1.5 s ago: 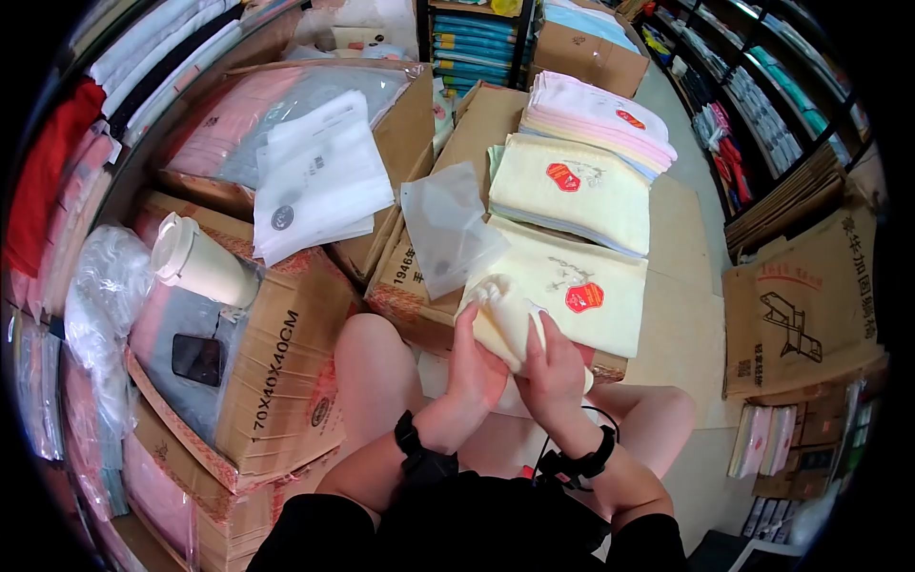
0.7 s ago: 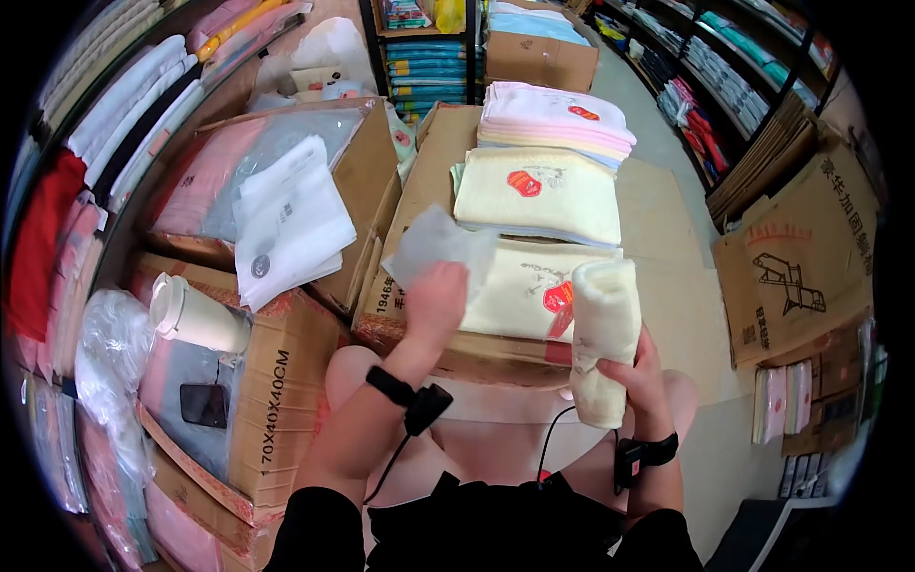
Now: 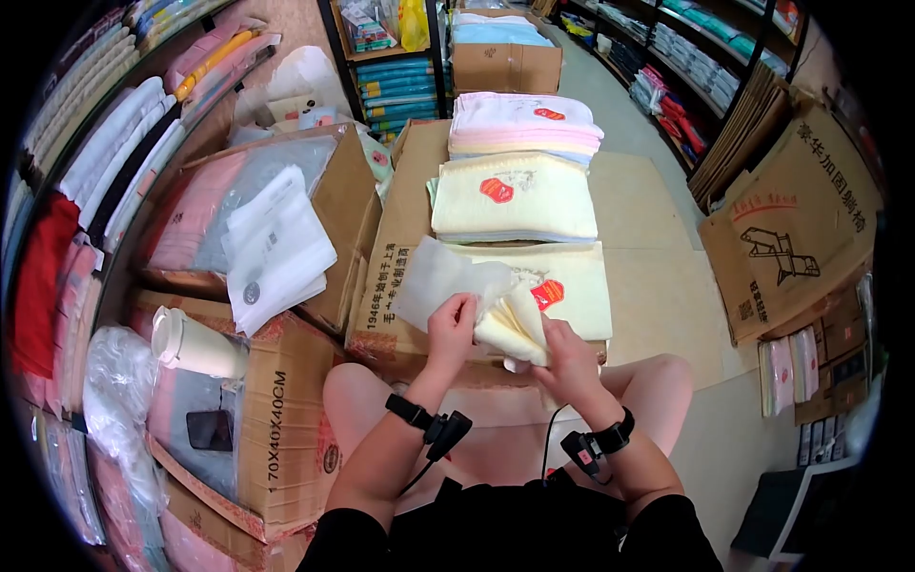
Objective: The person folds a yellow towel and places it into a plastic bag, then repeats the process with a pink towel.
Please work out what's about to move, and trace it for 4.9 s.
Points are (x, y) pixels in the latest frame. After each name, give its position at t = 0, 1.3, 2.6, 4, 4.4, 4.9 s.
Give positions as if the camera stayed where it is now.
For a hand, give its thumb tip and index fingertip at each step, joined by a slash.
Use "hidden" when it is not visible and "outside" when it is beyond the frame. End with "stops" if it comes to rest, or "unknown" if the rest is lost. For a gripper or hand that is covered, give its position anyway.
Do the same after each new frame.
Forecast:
pale yellow towel: (515, 329) (528, 328) (526, 328) (505, 305) (487, 326) (500, 276)
translucent plastic zip bag: (449, 283) (478, 243) (463, 288) (463, 286) (450, 305) (497, 270)
left hand: (475, 302)/(479, 300) (480, 323)/(463, 310) (509, 359)/(499, 361) (486, 292)/(473, 274) (478, 288)/(473, 287) (537, 344)/(519, 332)
right hand: (533, 363)/(540, 308) (542, 349)/(549, 290) (536, 358)/(557, 294) (537, 341)/(531, 298) (520, 351)/(506, 324) (535, 330)/(551, 300)

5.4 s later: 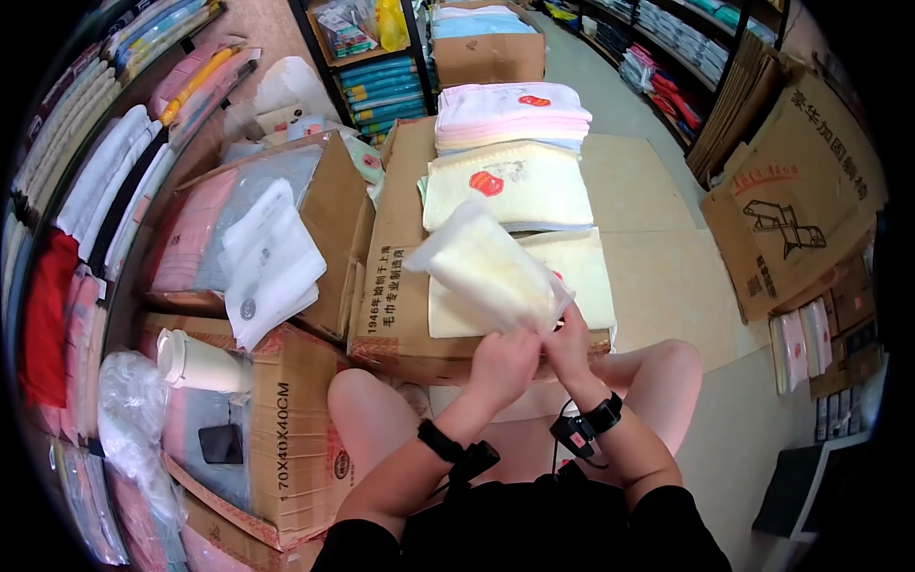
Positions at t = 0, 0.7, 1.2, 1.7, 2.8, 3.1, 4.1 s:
pale yellow towel: (490, 275) (474, 307) (482, 314) (484, 320) (492, 333) (490, 328) (515, 316)
translucent plastic zip bag: (486, 270) (481, 307) (487, 314) (488, 320) (497, 330) (493, 324) (517, 310)
left hand: (536, 349)/(531, 348) (525, 354)/(520, 351) (437, 301)/(424, 304) (439, 321)/(434, 310) (454, 307)/(458, 294) (443, 294)/(448, 286) (466, 332)/(468, 308)
right hand: (529, 315)/(548, 284) (552, 296)/(546, 288) (536, 324)/(540, 329) (542, 306)/(538, 305) (548, 321)/(539, 298) (549, 307)/(543, 287) (548, 273)/(555, 270)

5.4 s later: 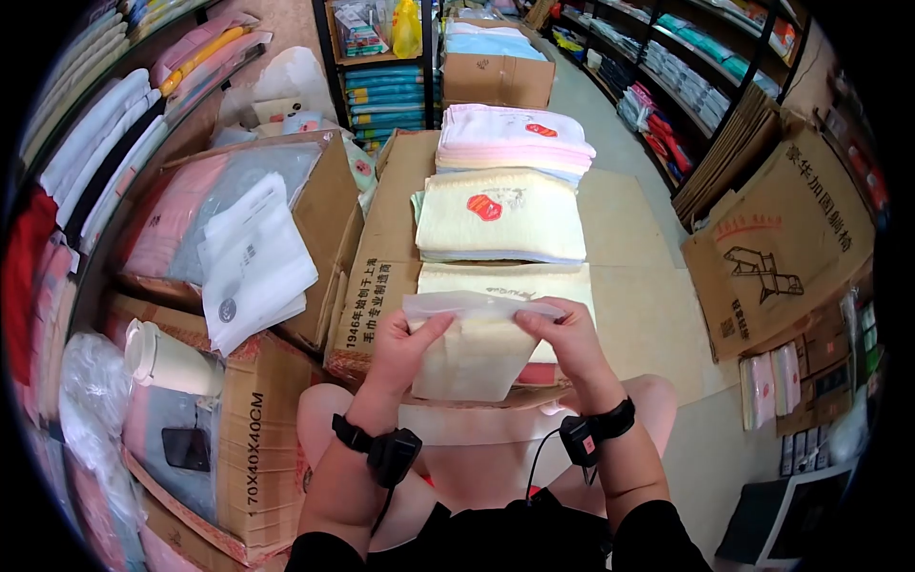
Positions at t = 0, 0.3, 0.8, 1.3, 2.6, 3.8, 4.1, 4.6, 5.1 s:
pale yellow towel: (472, 353) (474, 371) (484, 361) (484, 365) (490, 372) (537, 370) (546, 378) stops
translucent plastic zip bag: (473, 343) (474, 362) (482, 353) (482, 354) (489, 360) (536, 361) (547, 369) stops
left hand: (448, 315)/(454, 304) (424, 300)/(439, 298) (426, 304)/(444, 301) (444, 317)/(456, 311) (416, 297)/(437, 306) (512, 339)/(500, 339) (536, 348)/(529, 336) (543, 343)/(535, 337) (544, 345)/(538, 339)
right hand: (519, 315)/(514, 312) (529, 299)/(522, 298) (537, 292)/(520, 299) (508, 317)/(498, 310) (548, 300)/(528, 327) (575, 322)/(568, 322) (570, 333)/(565, 332) (576, 332)/(570, 330) (569, 337)/(564, 336)

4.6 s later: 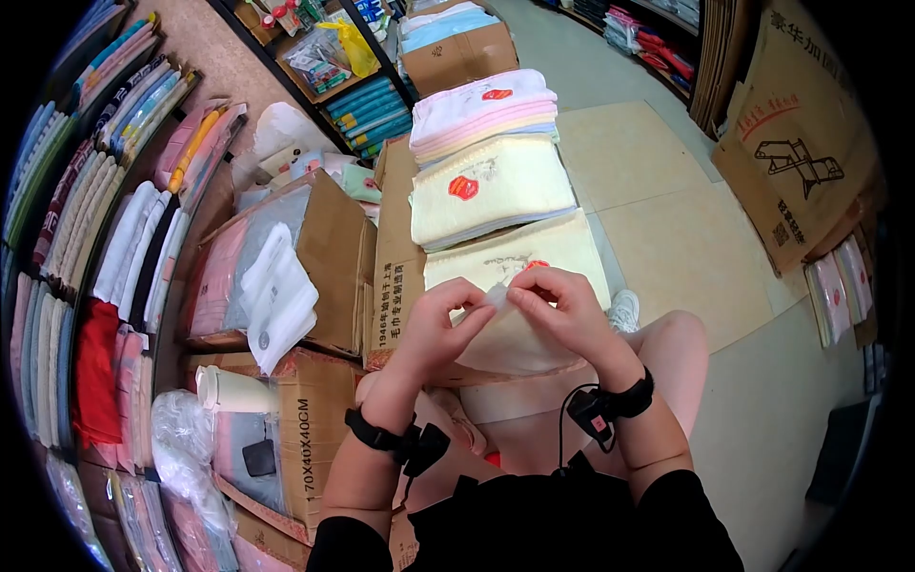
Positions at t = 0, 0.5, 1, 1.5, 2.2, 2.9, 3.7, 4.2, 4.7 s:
pale yellow towel: (503, 340) (501, 346) (504, 343) (509, 341) (507, 347) (497, 352) (486, 371) (488, 348) (478, 347)
translucent plastic zip bag: (502, 332) (499, 337) (503, 334) (507, 333) (506, 341) (492, 345) (484, 364) (486, 339) (476, 339)
left hand: (490, 308)/(483, 303) (490, 310)/(485, 305) (494, 302)/(486, 302) (493, 305)/(485, 301) (479, 327)/(468, 329) (423, 365)/(417, 367) (467, 353)/(457, 353) (432, 377)/(422, 334) (430, 343)/(445, 330)
right hand: (515, 291)/(515, 290) (509, 298)/(510, 297) (512, 293)/(514, 292) (514, 289)/(518, 287) (514, 303)/(518, 301) (523, 298)/(525, 298) (493, 329)/(499, 328) (546, 250)/(536, 265) (498, 313)/(496, 313)

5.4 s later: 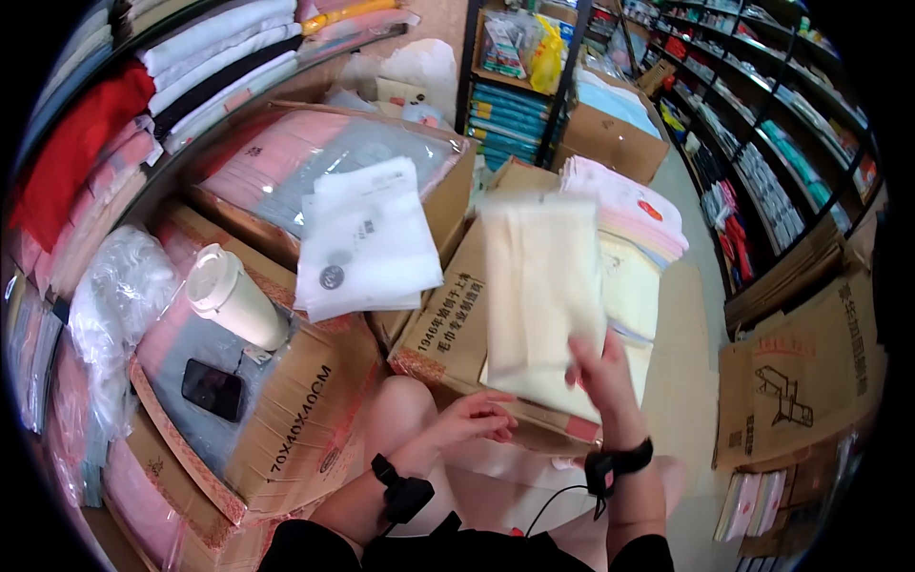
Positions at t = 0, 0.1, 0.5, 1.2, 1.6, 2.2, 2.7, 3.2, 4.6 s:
pale yellow towel: (542, 287) (518, 162) hidden hidden hidden hidden hidden hidden hidden
translucent plastic zip bag: (542, 282) (518, 157) hidden hidden hidden hidden hidden hidden hidden
pale yellow towel with red label: (558, 385) (558, 385) (558, 385) (591, 371) (640, 332) (563, 365) (541, 363) (549, 365) (573, 370)
left hand: (502, 417)/(512, 396) (500, 414)/(510, 399) (493, 409)/(499, 402) (528, 363)/(524, 360) (548, 364)/(547, 366) (489, 350)/(487, 349) (466, 333)/(460, 334) (469, 344)/(463, 344) (530, 349)/(528, 335)
right hand: (572, 336)/(570, 318) (554, 225)/(552, 197) (577, 289)/(566, 282) (533, 386)/(554, 355) (706, 329)/(700, 311) (649, 436)/(650, 428) (650, 517)/(634, 524) (673, 501)/(659, 517) (603, 388)/(604, 383)

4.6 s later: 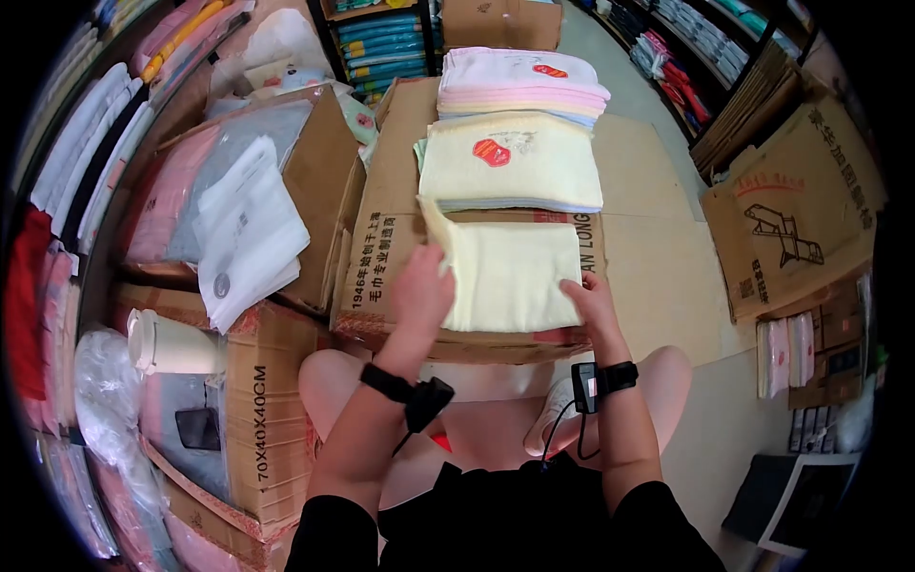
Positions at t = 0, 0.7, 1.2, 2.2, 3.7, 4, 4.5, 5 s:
pale yellow towel with red label: (503, 275) (512, 275) (504, 273) (477, 268) (488, 262) (483, 284) (498, 314) (591, 304)
left hand: (448, 268)/(440, 254) (491, 312)/(479, 272) (470, 307)/(472, 289) (468, 328)/(459, 279) (483, 299)/(466, 281) (448, 296)/(435, 275) (440, 309)/(438, 266) (536, 302)/(537, 260)
right hand: (561, 279)/(563, 273) (563, 278)/(562, 273) (546, 272)/(556, 259) (489, 326)/(487, 291) (481, 318)/(488, 284) (491, 333)/(496, 295) (546, 307)/(540, 273) (647, 311)/(648, 274)

